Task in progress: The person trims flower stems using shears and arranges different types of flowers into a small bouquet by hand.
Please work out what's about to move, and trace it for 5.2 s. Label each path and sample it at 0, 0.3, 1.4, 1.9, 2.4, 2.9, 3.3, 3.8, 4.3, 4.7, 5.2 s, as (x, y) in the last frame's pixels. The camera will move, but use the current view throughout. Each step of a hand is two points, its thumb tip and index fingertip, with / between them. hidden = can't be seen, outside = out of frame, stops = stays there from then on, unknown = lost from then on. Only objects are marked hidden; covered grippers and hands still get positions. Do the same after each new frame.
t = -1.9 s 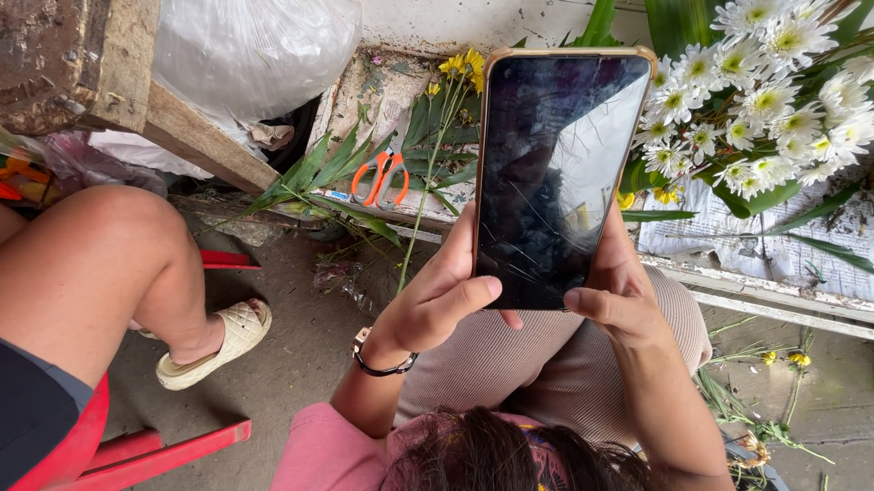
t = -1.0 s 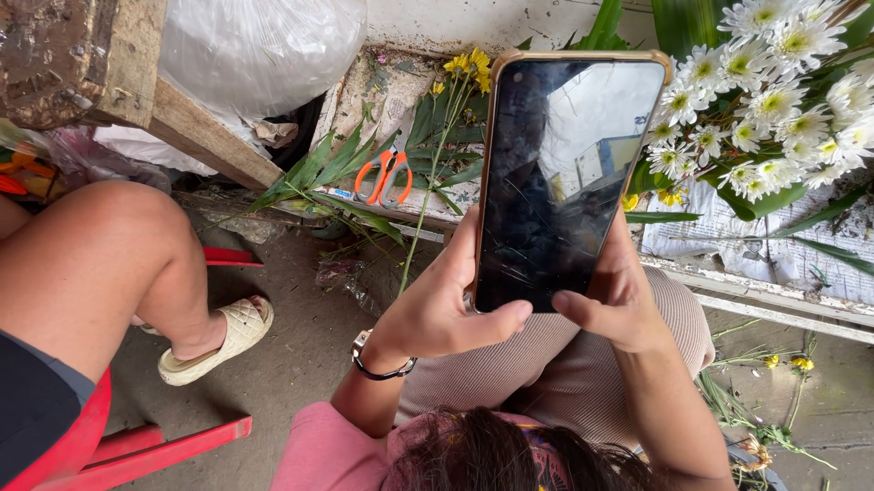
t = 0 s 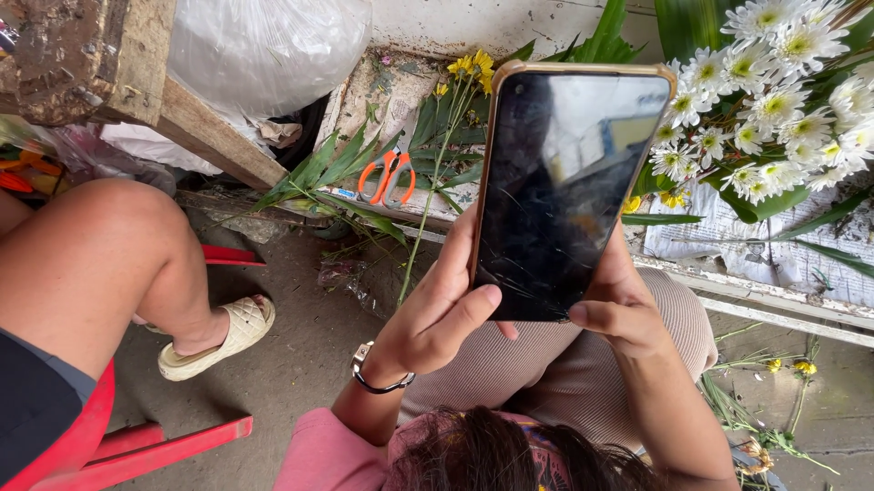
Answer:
cracked smartphone in tan case: (563, 188) (573, 198) (597, 203) (605, 203) (611, 202) (620, 203) (625, 199) (632, 198) (631, 197) (624, 198) (621, 204)
left hand: (494, 296)/(498, 191) (516, 319)/(499, 200) (517, 319)/(514, 206) (517, 308)/(519, 209) (510, 306)/(519, 212) (505, 298)/(523, 214) (513, 301)/(530, 213) (520, 308)/(538, 212) (534, 312)/(534, 215) (514, 305)/(533, 215) (538, 323)/(524, 218)
right hand: (574, 315)/(592, 185) (583, 313)/(597, 199) (572, 326)/(610, 209) (573, 332)/(610, 220) (579, 335)/(614, 223) (577, 331)/(604, 239) (580, 324)/(630, 219) (587, 327)/(638, 215) (589, 331)/(638, 216) (600, 320)/(641, 212) (602, 328)/(630, 222)

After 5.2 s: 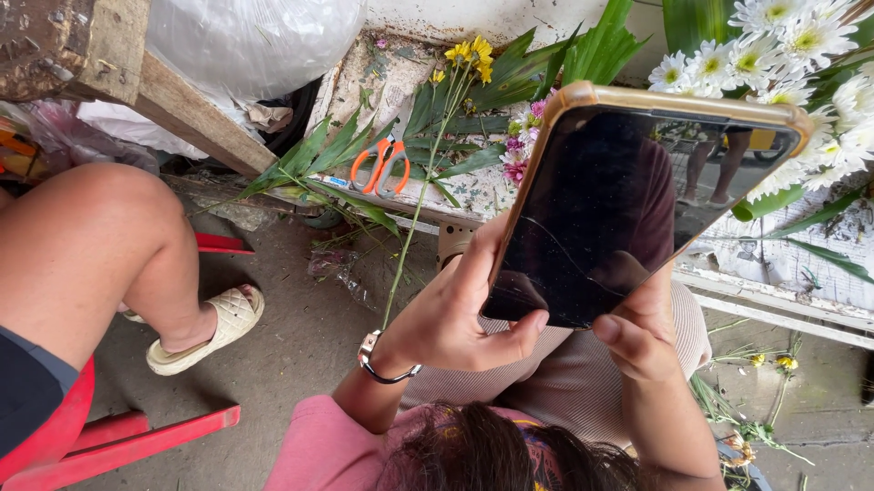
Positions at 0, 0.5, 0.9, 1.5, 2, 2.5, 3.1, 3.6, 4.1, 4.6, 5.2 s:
left hand: (538, 320)/(527, 212) (525, 325)/(529, 207) (527, 314)/(528, 208) (537, 298)/(526, 200) (530, 321)/(537, 209) (514, 311)/(533, 212) (518, 300)/(531, 210) (518, 298)/(530, 210) (521, 304)/(536, 212) (531, 309)/(538, 209) (537, 296)/(546, 215)
right hand: (601, 326)/(632, 218) (584, 314)/(634, 203) (596, 327)/(642, 203) (580, 316)/(630, 203) (627, 283)/(625, 182) (583, 325)/(609, 242) (567, 303)/(625, 209) (566, 301)/(627, 206) (614, 303)/(629, 216) (585, 326)/(608, 241) (580, 322)/(634, 198)

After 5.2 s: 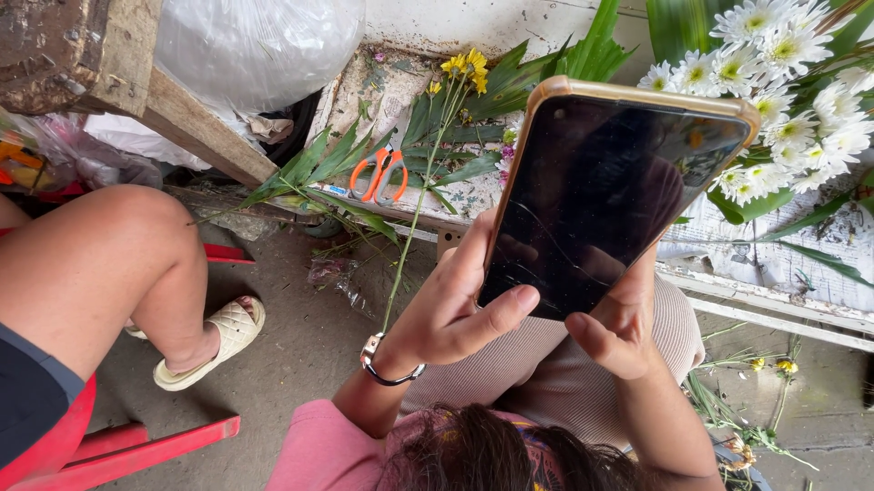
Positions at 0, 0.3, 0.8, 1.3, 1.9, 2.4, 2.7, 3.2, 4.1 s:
left hand: (528, 292)/(536, 215) (522, 307)/(534, 209) (527, 308)/(530, 212) (539, 309)/(533, 221) (537, 305)/(533, 227) (536, 306)/(515, 190) (522, 310)/(505, 189) (518, 306)/(501, 184) (515, 303)/(503, 187)
right hand: (573, 320)/(621, 199) (575, 307)/(628, 199) (575, 301)/(627, 200) (612, 299)/(626, 194) (565, 314)/(622, 198) (568, 316)/(622, 195) (576, 323)/(630, 202) (571, 318)/(634, 198) (560, 297)/(614, 203)

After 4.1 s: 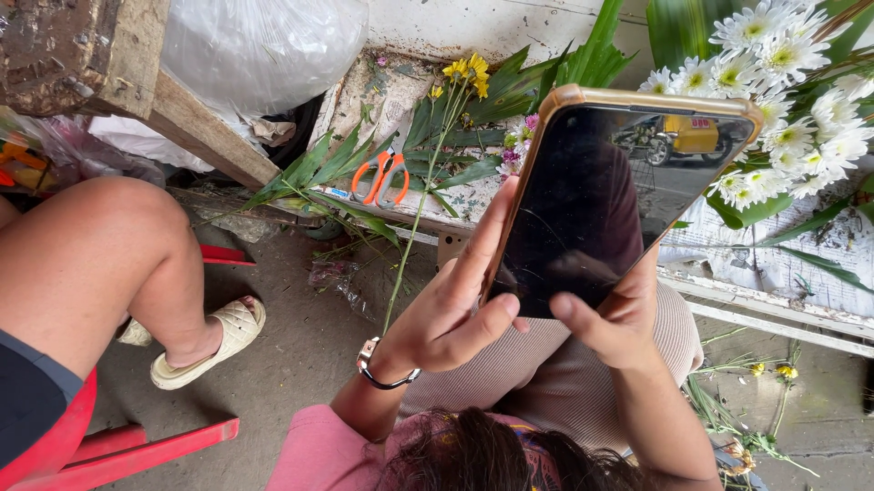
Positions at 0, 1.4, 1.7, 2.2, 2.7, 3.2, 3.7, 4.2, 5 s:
cracked smartphone in tan case: (605, 198) (597, 197) (596, 199) (594, 197) (595, 199) (590, 199) stops
left hand: (517, 304)/(506, 189) (526, 316)/(498, 187) (520, 316)/(499, 191) (514, 307)/(497, 187) (518, 312)/(497, 188) (531, 314)/(493, 188) (535, 312)/(492, 187) (527, 297)/(491, 181) (513, 315)/(490, 193)
right hand: (561, 299)/(615, 207) (574, 317)/(619, 203) (574, 318)/(619, 204) (581, 303)/(613, 203) (561, 310)/(612, 197) (578, 301)/(608, 202) (579, 310)/(610, 201) (573, 318)/(615, 199) (562, 305)/(602, 203)

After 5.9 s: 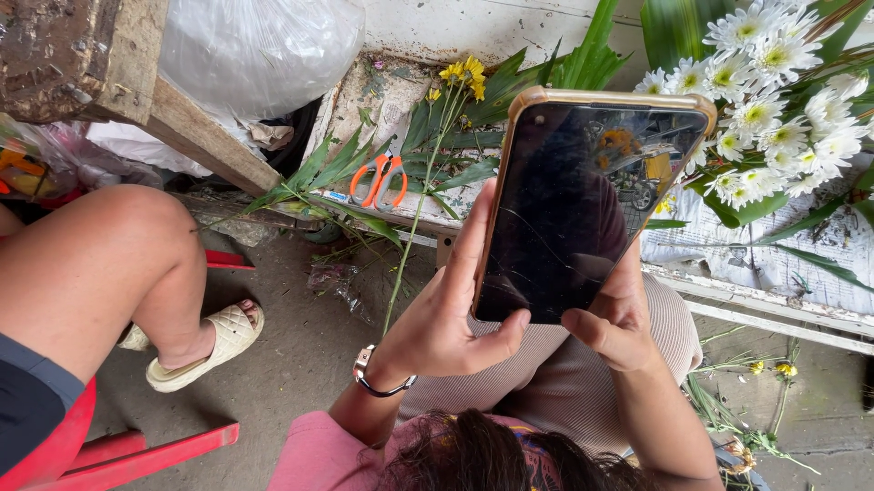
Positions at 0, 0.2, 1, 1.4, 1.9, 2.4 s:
cracked smartphone in tan case: (579, 202) (578, 203) (569, 206) (571, 204) (564, 205) (559, 200)
left hand: (523, 317)/(485, 195) (509, 314)/(485, 193) (507, 313)/(478, 196) (510, 305)/(479, 188) (486, 278)/(503, 202) (471, 275)/(497, 204)
right hand: (567, 318)/(599, 200) (561, 313)/(596, 205) (591, 285)/(595, 193) (563, 313)/(597, 200) (548, 320)/(567, 234) (544, 329)/(578, 199)

